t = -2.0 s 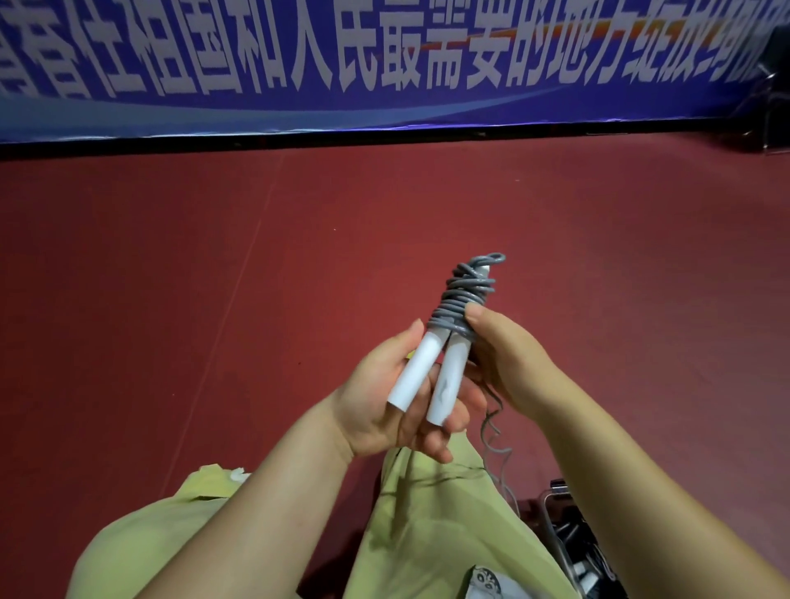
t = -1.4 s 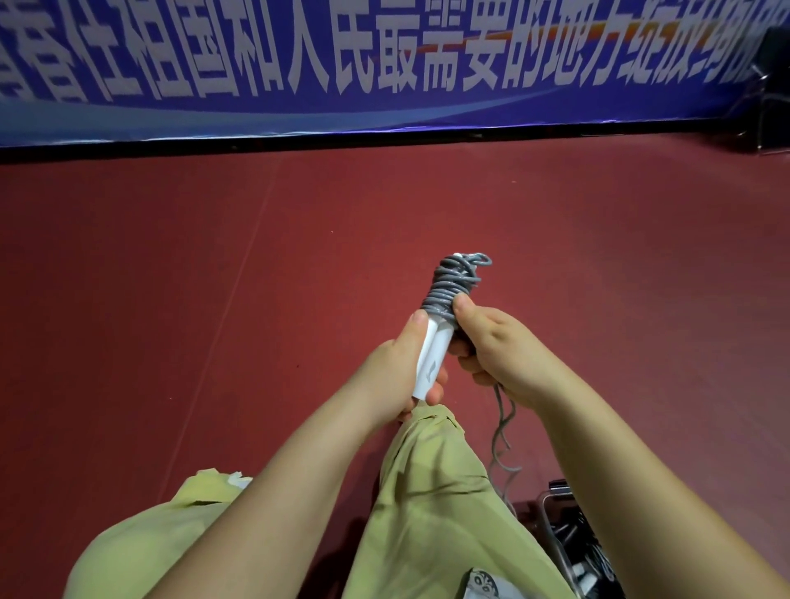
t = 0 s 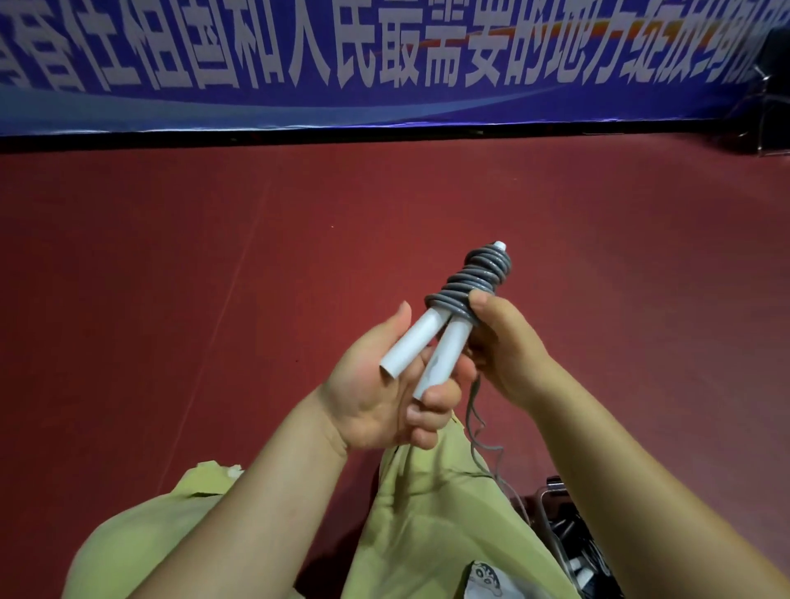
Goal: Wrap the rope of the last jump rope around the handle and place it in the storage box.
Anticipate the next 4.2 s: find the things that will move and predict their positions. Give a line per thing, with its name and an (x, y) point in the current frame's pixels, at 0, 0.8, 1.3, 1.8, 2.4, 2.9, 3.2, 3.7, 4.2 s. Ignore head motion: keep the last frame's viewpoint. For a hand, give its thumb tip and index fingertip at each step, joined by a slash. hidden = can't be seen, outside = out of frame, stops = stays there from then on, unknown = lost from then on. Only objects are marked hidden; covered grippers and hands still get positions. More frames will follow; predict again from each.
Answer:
gray jump rope with white handles: (453, 312) (446, 310) (465, 314) (432, 313) (463, 327) (439, 329) (433, 322) (463, 324) (445, 332)
left hand: (416, 302)/(477, 376) (433, 323)/(402, 355) (420, 312)/(498, 380) (411, 299)/(418, 364) (462, 339)/(459, 386) (451, 353)/(448, 383) (435, 354)/(426, 380) (445, 346)/(446, 379) (442, 371)/(401, 377)
right hand: (459, 296)/(454, 333) (433, 290)/(445, 346) (471, 301)/(446, 334) (440, 308)/(447, 352) (461, 309)/(452, 341) (448, 305)/(459, 375) (446, 313)/(451, 368) (465, 313)/(451, 348) (437, 312)/(447, 354)

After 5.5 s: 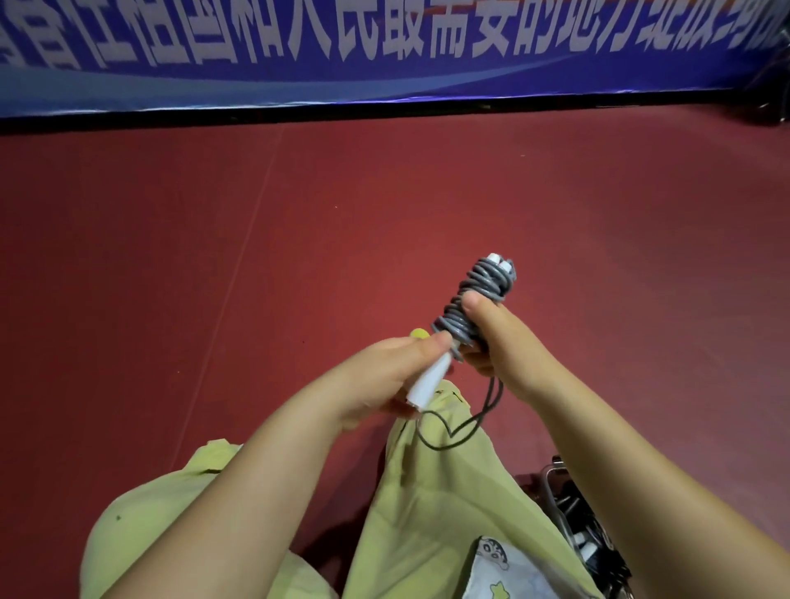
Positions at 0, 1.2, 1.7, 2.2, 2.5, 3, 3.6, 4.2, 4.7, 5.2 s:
gray jump rope with white handles: (459, 327) (431, 336) (444, 344) (442, 360) (434, 353) (451, 357) (422, 357) (427, 369) (397, 361) (389, 353)
left hand: (454, 335)/(457, 365) (423, 330)/(425, 384) (429, 321)/(460, 378) (448, 338)/(442, 409) (450, 363)/(428, 388) (458, 365)/(454, 379) (447, 389)/(439, 345) (434, 340)/(459, 387) (396, 350)/(415, 371) (404, 349)/(399, 366)
right hand: (452, 301)/(460, 336) (433, 309)/(457, 349) (440, 312)/(460, 333) (447, 338)/(460, 373) (442, 323)/(475, 369) (458, 319)/(475, 357) (440, 329)/(458, 380) (440, 334)/(475, 370) (435, 371)/(422, 362) (433, 350)/(428, 350)

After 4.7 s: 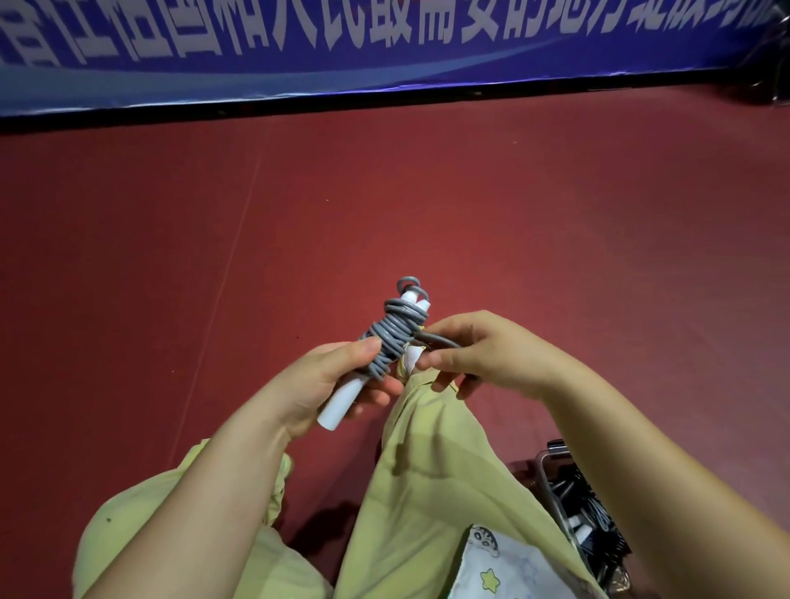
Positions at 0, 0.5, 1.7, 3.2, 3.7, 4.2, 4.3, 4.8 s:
gray jump rope with white handles: (381, 353) (373, 346) (367, 362) (381, 381) (383, 393) (389, 379) (393, 373) (396, 370)
left hand: (379, 342)/(400, 363) (389, 342)/(385, 359) (365, 327)/(404, 353) (404, 350)/(415, 312) (400, 368)/(411, 333) (403, 343)/(418, 321) (405, 338)/(420, 317) (402, 327)/(418, 308)
right hand: (420, 362)/(408, 354) (417, 341)/(412, 342) (424, 261)/(422, 263) (395, 322)/(398, 321) (404, 334)/(415, 338) (410, 318)/(408, 313) (411, 309)/(418, 300) (424, 283)/(417, 291)

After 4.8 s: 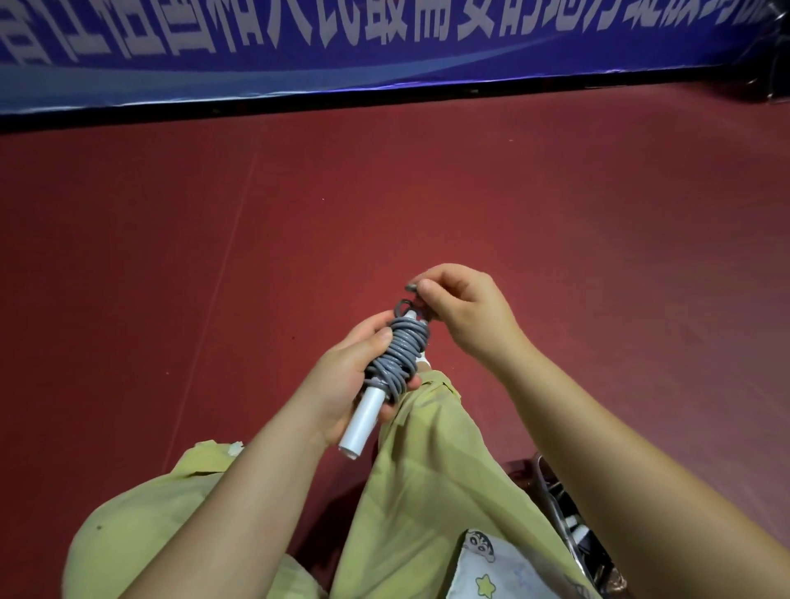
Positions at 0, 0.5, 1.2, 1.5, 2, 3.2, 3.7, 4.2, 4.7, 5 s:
gray jump rope with white handles: (389, 373) (393, 384) (394, 390) (400, 391) (451, 394) (604, 493) stops
tinted box lid with black handle: hidden hidden hidden hidden hidden (582, 528) (582, 528) (574, 519) (602, 474) (624, 493)
left hand: (395, 329)/(412, 310) (403, 340)/(418, 317) (410, 353)/(421, 322) (414, 356)/(431, 332) (477, 373)/(500, 344) (591, 449)/(590, 467) (572, 450)/(560, 477) (550, 432)/(543, 459) (557, 404)/(531, 434) (556, 407)/(530, 430)
right hand: (418, 284)/(410, 293) (411, 307)/(414, 305) (413, 317)/(426, 327) (433, 331)/(427, 323) (491, 331)/(491, 353) (605, 470)/(589, 496) (585, 499)/(584, 524) (562, 553)/(580, 557) (583, 481)/(584, 478) (638, 501)/(640, 503)

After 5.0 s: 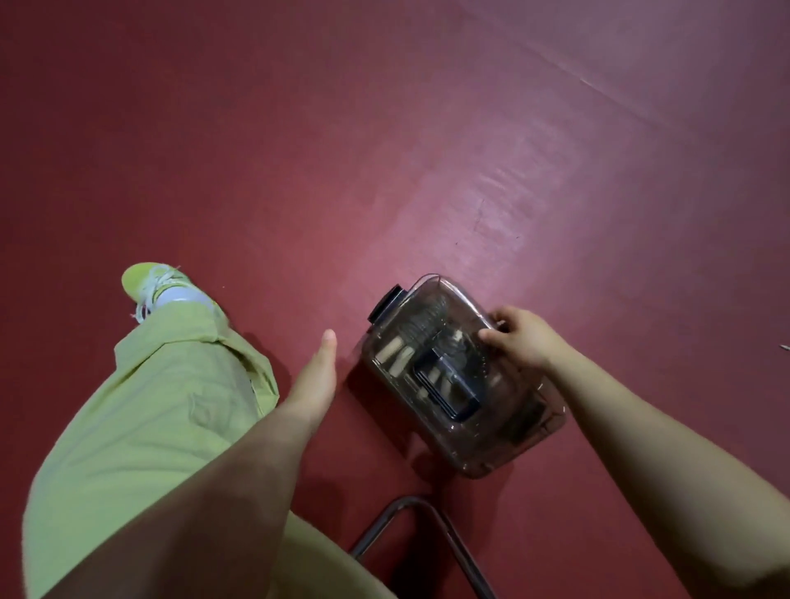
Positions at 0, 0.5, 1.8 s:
clear storage box with black latches: (456, 368) (457, 373) (402, 347)
tinted box lid with black handle: (459, 378) (449, 355) (394, 325)
left hand: (332, 321)/(335, 339) (387, 326)/(378, 322) (334, 325)/(305, 306)
right hand: (478, 332)/(482, 329) (480, 317)/(483, 311) (466, 361)/(462, 363)

